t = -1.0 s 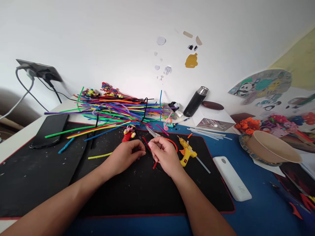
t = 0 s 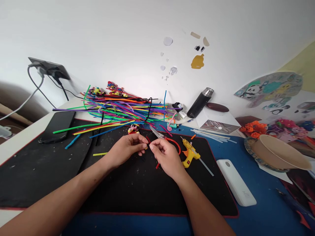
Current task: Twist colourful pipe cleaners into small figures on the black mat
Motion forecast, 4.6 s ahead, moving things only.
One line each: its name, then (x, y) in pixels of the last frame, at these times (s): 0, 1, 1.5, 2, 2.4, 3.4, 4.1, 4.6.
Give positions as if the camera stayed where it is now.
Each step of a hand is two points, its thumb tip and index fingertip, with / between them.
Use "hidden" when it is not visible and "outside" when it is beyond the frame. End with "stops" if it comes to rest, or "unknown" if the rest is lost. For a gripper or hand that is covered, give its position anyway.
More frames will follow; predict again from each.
left hand: (150, 146)/(148, 146) (151, 147)/(148, 147) (150, 147)/(147, 146) (150, 142)/(148, 147) (149, 141)/(148, 145) (141, 158)/(142, 160) (146, 143)/(144, 140) (150, 148)/(147, 146)
right hand: (150, 145)/(150, 148) (148, 150)/(148, 151) (148, 151)/(148, 151) (150, 150)/(149, 151) (151, 150)/(149, 149) (150, 154)/(149, 154) (150, 148)/(149, 150) (151, 144)/(152, 146)

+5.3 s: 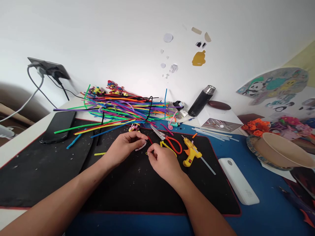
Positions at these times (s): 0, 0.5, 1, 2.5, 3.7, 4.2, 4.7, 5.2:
short black pipe cleaner piece: hidden hidden (148, 143) (149, 143) (147, 143) (149, 146) (148, 146) (146, 151)
left hand: (148, 141)/(147, 140) (148, 143)/(148, 143) (147, 146)/(149, 141) (148, 146)/(151, 140) (148, 146)/(148, 142) (146, 149)/(149, 146) (146, 145)/(149, 145) (146, 151)/(146, 152)
right hand: (151, 154)/(148, 154) (150, 153)/(147, 154) (151, 147)/(149, 148) (152, 148)/(151, 151) (152, 147)/(147, 148) (152, 148)/(148, 149) (151, 147)/(148, 148) (149, 150)/(147, 153)

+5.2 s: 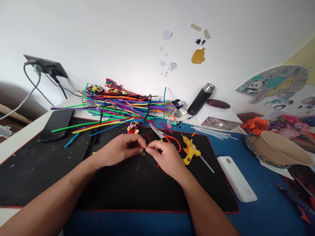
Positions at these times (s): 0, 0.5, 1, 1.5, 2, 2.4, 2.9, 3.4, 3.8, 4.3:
short black pipe cleaner piece: (145, 149) (147, 145) (146, 145) (147, 143) (146, 143) (146, 143) (147, 144) (146, 144) (146, 145) (146, 142)
left hand: (145, 150)/(145, 150) (146, 148)/(146, 145) (146, 147)/(144, 144) (145, 147)/(144, 142) (146, 144)/(144, 142) (146, 144)/(145, 142) (146, 145)/(147, 141) (146, 147)/(148, 143) (146, 147)/(147, 144) (147, 145)/(147, 139)

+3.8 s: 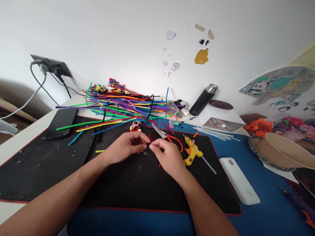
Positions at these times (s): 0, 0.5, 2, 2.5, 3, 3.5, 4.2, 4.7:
small yellow pipe cleaner ring: (145, 153) (145, 153) hidden hidden hidden (149, 144) hidden hidden
left hand: (148, 147)/(149, 143) (149, 144)/(149, 139) (146, 151)/(144, 154) (146, 146)/(146, 149) (147, 148)/(148, 149) (151, 146)/(150, 143) (150, 144)/(148, 147) (150, 145)/(147, 147)

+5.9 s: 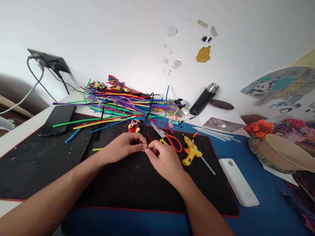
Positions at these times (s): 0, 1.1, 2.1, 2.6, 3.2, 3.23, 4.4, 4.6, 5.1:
left hand: (149, 147)/(146, 149) (148, 151)/(147, 152) (145, 136)/(143, 140) (148, 143)/(148, 146) (149, 140)/(147, 143) (149, 140)/(147, 142) (152, 143)/(149, 145) stops
right hand: (147, 150)/(147, 152) (150, 145)/(150, 149) (149, 147)/(150, 151) (147, 149)/(149, 153) (147, 147)/(146, 151) (147, 147)/(147, 151) (151, 144)/(151, 149) stops

